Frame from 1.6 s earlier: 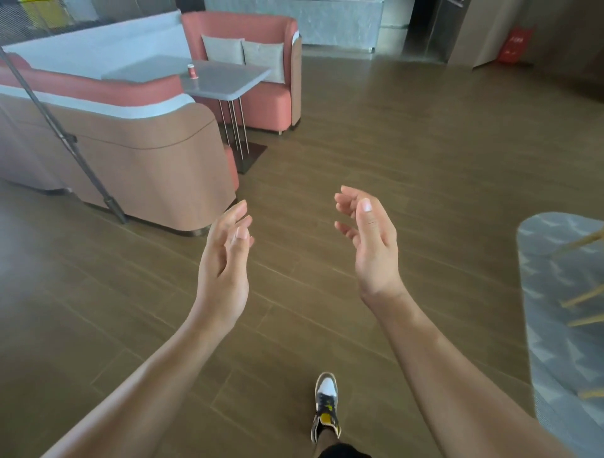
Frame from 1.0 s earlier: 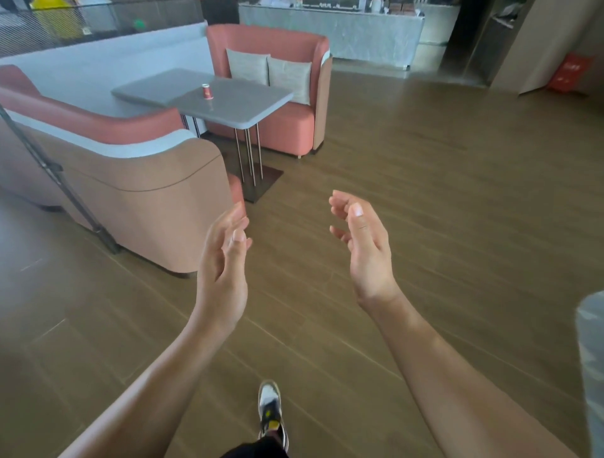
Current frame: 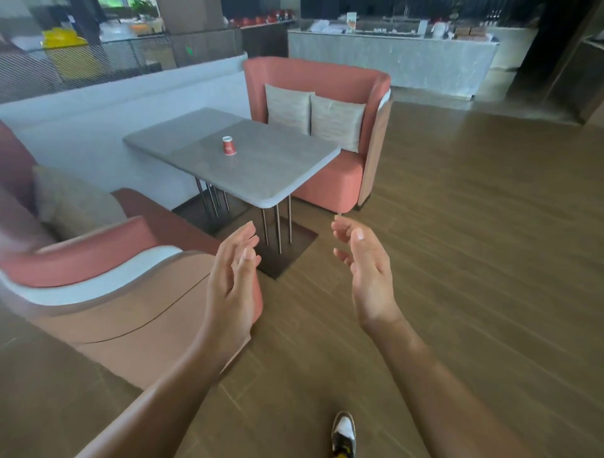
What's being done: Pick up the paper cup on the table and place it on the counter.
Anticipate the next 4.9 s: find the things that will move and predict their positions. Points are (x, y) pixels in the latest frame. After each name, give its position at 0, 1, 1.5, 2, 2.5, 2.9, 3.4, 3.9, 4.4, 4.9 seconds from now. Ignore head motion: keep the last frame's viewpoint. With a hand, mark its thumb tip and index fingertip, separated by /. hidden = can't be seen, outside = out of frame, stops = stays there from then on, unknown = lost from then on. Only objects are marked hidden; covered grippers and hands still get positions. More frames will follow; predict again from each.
red paper cup: (228, 145) (228, 145) (228, 145) (228, 145) (228, 145) (228, 145) (202, 147) (134, 142) (79, 200) outside
left hand: (248, 245)/(253, 225) (189, 136)/(185, 135) (151, 149)/(144, 150) (162, 129)/(155, 131) (199, 123)/(195, 126) (201, 130)/(198, 134) (181, 134)/(177, 137) (131, 135)/(116, 137) (102, 203)/(68, 178) (15, 301)/outside
right hand: (357, 230)/(333, 220) (228, 104)/(219, 109) (168, 120)/(161, 126) (175, 124)/(171, 123) (214, 123)/(215, 121) (223, 145)/(228, 140) (197, 147)/(201, 141) (127, 142)/(121, 136) (83, 199)/(52, 198) outside

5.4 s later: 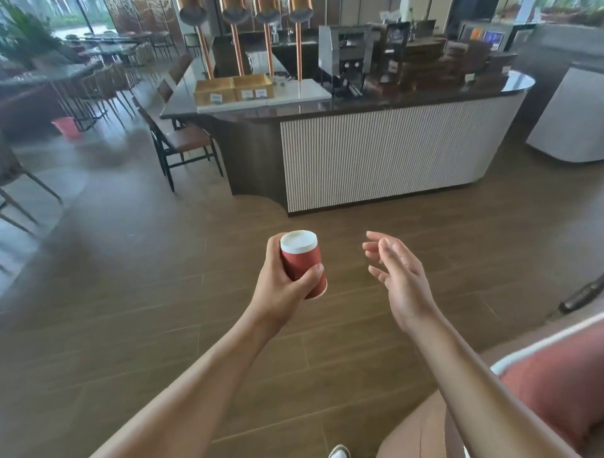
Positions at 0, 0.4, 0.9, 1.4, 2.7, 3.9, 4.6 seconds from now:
red paper cup: (303, 263) (350, 193) (362, 139) (375, 114) (417, 73) (419, 83) (406, 99)
left hand: (320, 267)/(300, 239) (364, 189)/(351, 172) (371, 133)/(365, 122) (381, 109)/(376, 98) (423, 69)/(420, 58) (430, 74)/(420, 69) (415, 89)/(406, 85)
right hand: (380, 241)/(362, 235) (401, 161)/(389, 160) (400, 113)/(393, 113) (405, 93)/(400, 93) (435, 54)/(432, 56) (442, 56)/(437, 60) (427, 65)/(423, 68)

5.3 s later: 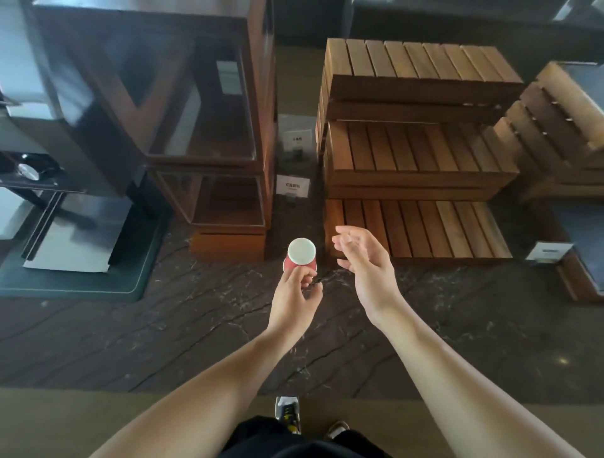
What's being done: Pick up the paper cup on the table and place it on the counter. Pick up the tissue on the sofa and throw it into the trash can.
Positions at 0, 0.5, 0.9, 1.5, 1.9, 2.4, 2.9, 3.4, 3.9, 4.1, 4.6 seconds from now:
red paper cup: (301, 258) (302, 224) (302, 224) (302, 224) (302, 224) hidden hidden hidden hidden hidden hidden
left hand: (318, 284)/(315, 278) (311, 252)/(308, 232) (299, 246)/(300, 227) (135, 448)/(124, 427) outside unknown
right hand: (343, 235)/(335, 228) (383, 234)/(372, 224) (372, 240)/(361, 228) (237, 370)/(214, 360) outside unknown

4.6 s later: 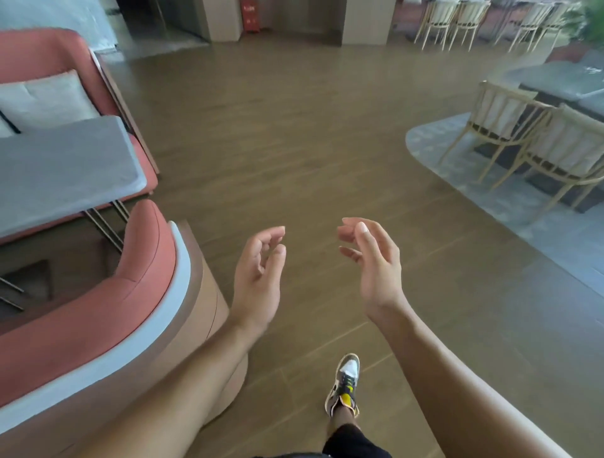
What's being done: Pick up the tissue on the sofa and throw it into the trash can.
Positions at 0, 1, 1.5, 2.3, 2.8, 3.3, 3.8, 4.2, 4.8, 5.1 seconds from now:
crumpled white tissue: hidden (124, 299) (124, 299) (124, 299) (124, 299) (124, 299) (129, 302) (136, 277) (132, 200) (160, 158)
left hand: (278, 244)/(283, 229) (150, 118)/(146, 113) (72, 158)/(64, 155) (57, 195)/(49, 203) (96, 254)/(90, 259) (122, 285)/(114, 292) (131, 291)/(126, 298) (128, 276)/(121, 283) (144, 184)/(133, 183) (194, 143)/(183, 143)
right hand: (358, 226)/(341, 225) (185, 91)/(177, 103) (86, 114)/(83, 126) (50, 171)/(53, 186) (82, 233)/(84, 240) (115, 276)/(107, 283) (139, 289)/(125, 300) (131, 268)/(132, 274) (117, 192)/(116, 192) (149, 147)/(149, 147)

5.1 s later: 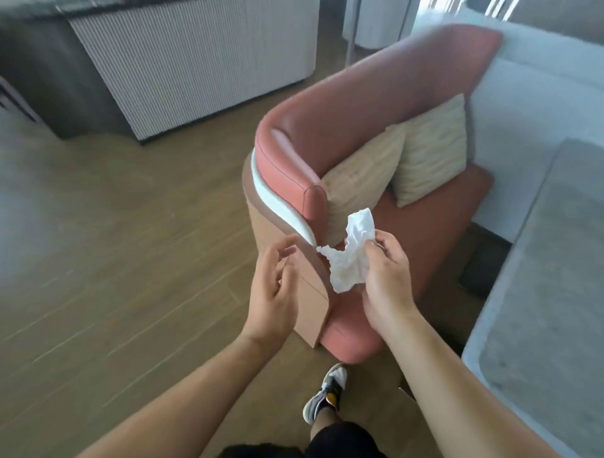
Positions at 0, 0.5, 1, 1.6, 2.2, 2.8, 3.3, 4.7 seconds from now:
crumpled white tissue: (350, 253) (132, 231) outside outside outside outside outside outside
left hand: (289, 260)/(298, 239) (8, 276)/(3, 242) outside outside outside outside outside outside
right hand: (366, 245)/(357, 233) (137, 214)/(119, 207) outside outside outside outside outside outside

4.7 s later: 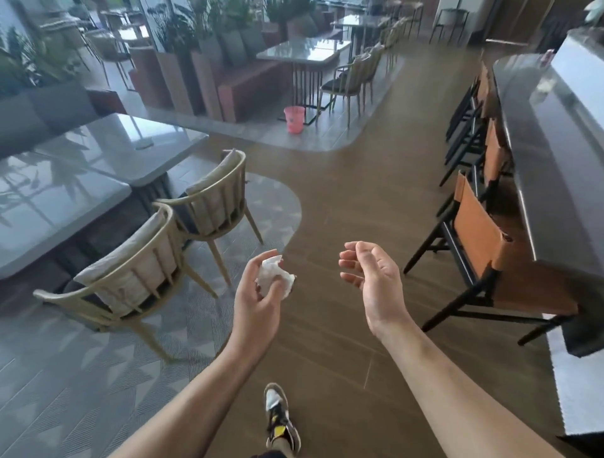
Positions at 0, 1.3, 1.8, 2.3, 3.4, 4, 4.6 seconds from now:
crumpled white tissue: (275, 277) (306, 78) (305, 68) (295, 53) (305, 41) (301, 38) (299, 55)
left hand: (284, 273)/(281, 253) (310, 76)/(308, 72) (307, 64)/(306, 63) (297, 51)/(297, 49) (306, 42)/(306, 36) (303, 38)/(303, 36) (300, 54)/(300, 55)
right hand: (358, 245)/(344, 250) (339, 67)/(335, 67) (331, 56)/(328, 56) (317, 42)/(314, 44) (320, 31)/(318, 34) (315, 31)/(313, 33) (312, 39)/(310, 41)

